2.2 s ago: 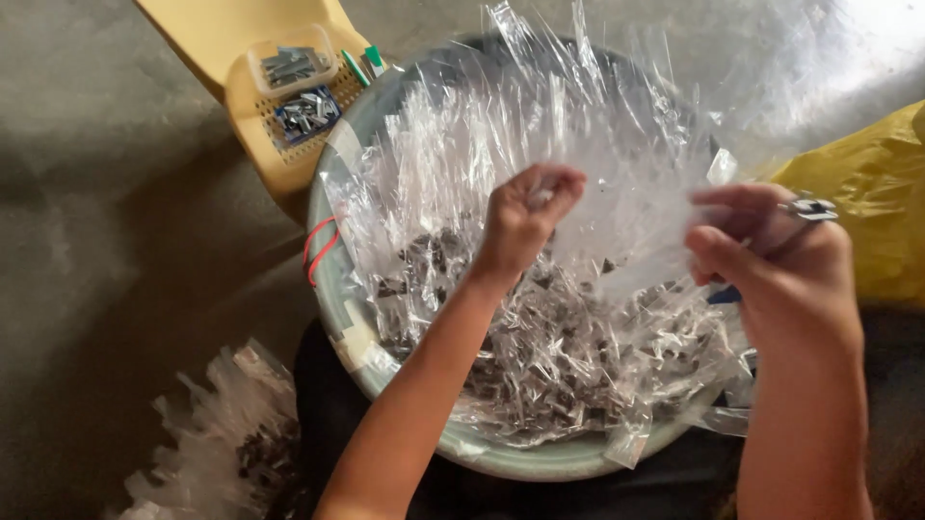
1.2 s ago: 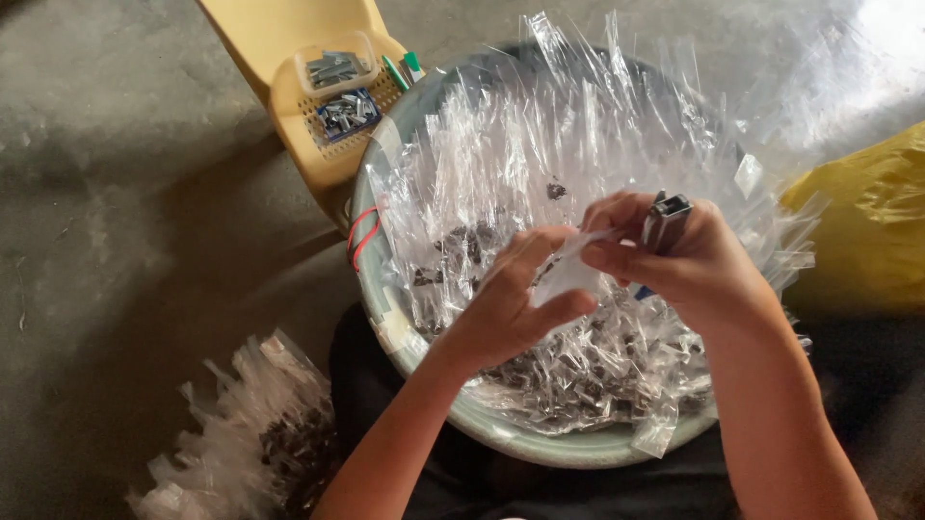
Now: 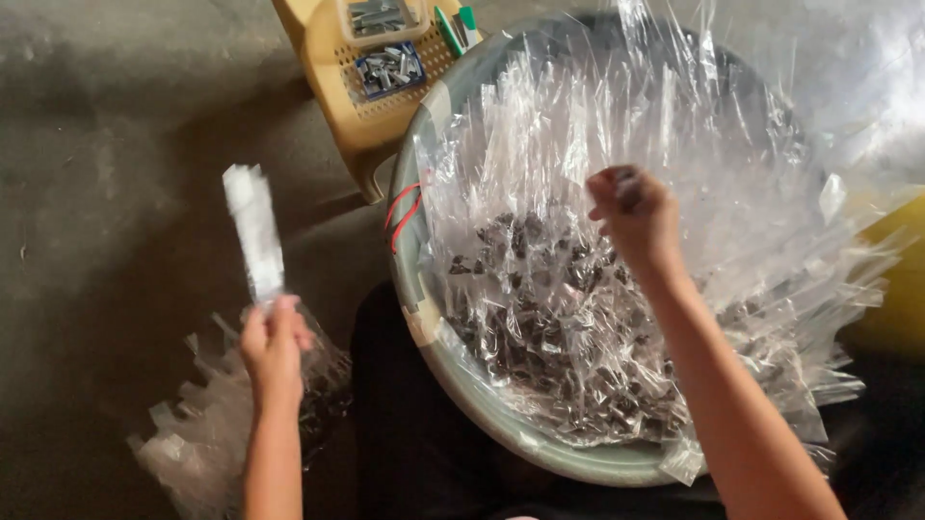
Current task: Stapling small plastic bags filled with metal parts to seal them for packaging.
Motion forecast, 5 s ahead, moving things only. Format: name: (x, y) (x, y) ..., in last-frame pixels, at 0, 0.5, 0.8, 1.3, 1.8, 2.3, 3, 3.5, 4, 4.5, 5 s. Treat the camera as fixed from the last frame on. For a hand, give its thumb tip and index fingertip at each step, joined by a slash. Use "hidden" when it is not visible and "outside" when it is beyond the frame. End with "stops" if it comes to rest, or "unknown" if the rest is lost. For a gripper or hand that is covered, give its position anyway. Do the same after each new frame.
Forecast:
metal and blue stapler: (626, 188) (546, 327) (613, 195) (689, 196) (735, 226) (769, 233) (739, 236) (745, 247) (705, 208) (637, 247) (687, 186)
bunch of clear filled plastic bags: (260, 253) (306, 334) hidden hidden hidden hidden hidden hidden hidden hidden hidden
bunch of clear filled plastic bags: hidden hidden (579, 253) (622, 233) (627, 268) (626, 279) (619, 289) (617, 308) (614, 254) (556, 252) (570, 308)
left hand: (293, 307)/(302, 307) (338, 327)/(308, 322) (435, 203)/(418, 175) (529, 128)/(531, 129) (633, 224)/(597, 198) (621, 245)/(599, 247) (601, 260)/(598, 263) (603, 316)/(629, 263) (599, 274)/(599, 311) (552, 252)/(559, 279) (526, 370)/(525, 377)
right hand: (589, 184)/(598, 185) (536, 336)/(531, 305) (577, 207)/(591, 195) (636, 186)/(640, 178) (652, 223)/(649, 199) (671, 257)/(651, 180) (654, 254)/(644, 220) (650, 275)/(653, 261) (661, 174)/(655, 137) (634, 181)/(570, 201) (712, 112)/(683, 188)

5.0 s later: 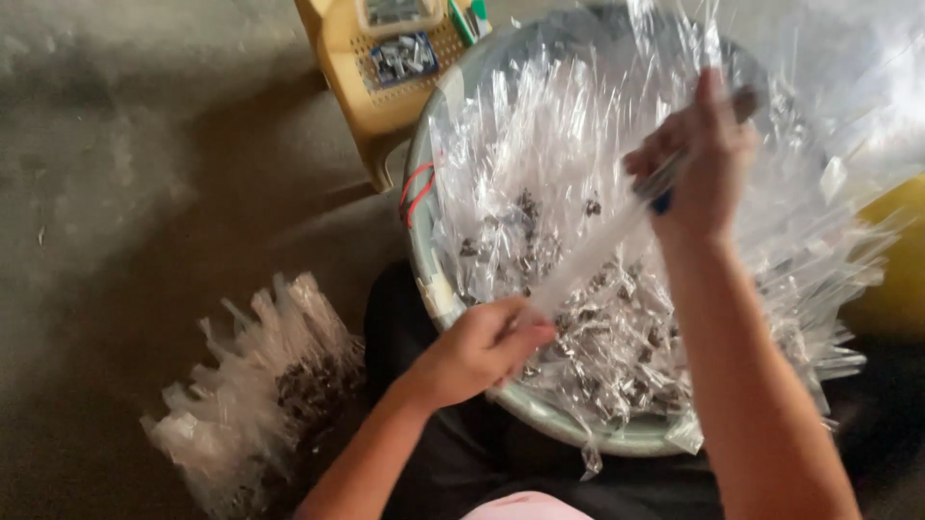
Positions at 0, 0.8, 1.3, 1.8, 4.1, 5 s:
metal and blue stapler: (691, 152) (613, 339) (772, 283) (853, 284) outside outside
bunch of clear filled plastic bags: (581, 267) (304, 332) hidden hidden hidden hidden
bunch of clear filled plastic bags: hidden (554, 321) (662, 304) (694, 268) (808, 266) (790, 270)
left hand: (537, 333)/(536, 341) (345, 301)/(319, 284) (639, 323)/(623, 317) (583, 130)/(580, 143) (627, 258)/(623, 220) (574, 266)/(562, 271)
right hand: (714, 79)/(686, 155) (570, 366)/(566, 344) (715, 272)/(706, 264) (780, 268)/(782, 262) (918, 288)/(924, 298) (874, 254)/(879, 271)

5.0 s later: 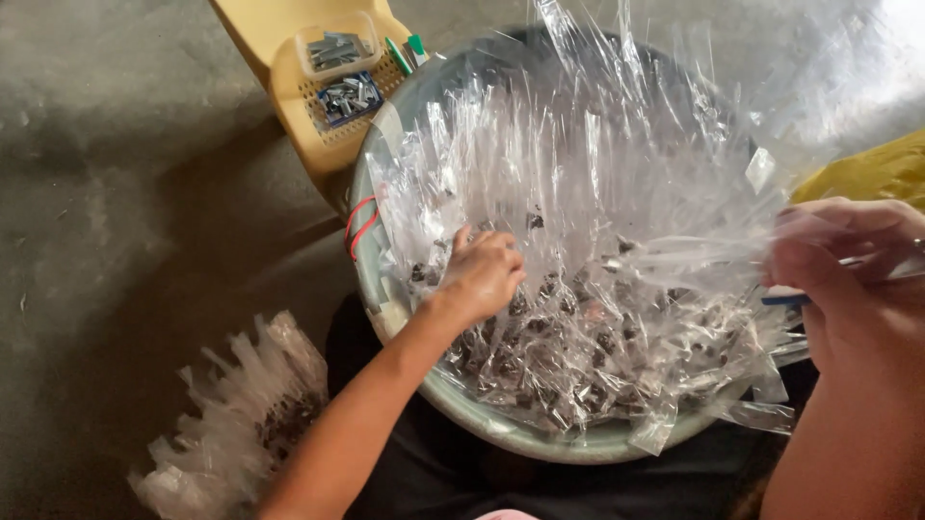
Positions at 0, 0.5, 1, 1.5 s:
metal and blue stapler: (853, 274) (657, 241) (624, 218) (670, 198)
bunch of clear filled plastic bags: (701, 263) (570, 267) (540, 270) (550, 242)
left hand: (525, 276)/(515, 283) (539, 237)/(527, 193) (555, 289)/(568, 289) (537, 261)/(548, 301)
right hand: (772, 241)/(777, 256) (597, 260)/(592, 190) (556, 247)/(561, 233) (599, 176)/(614, 145)

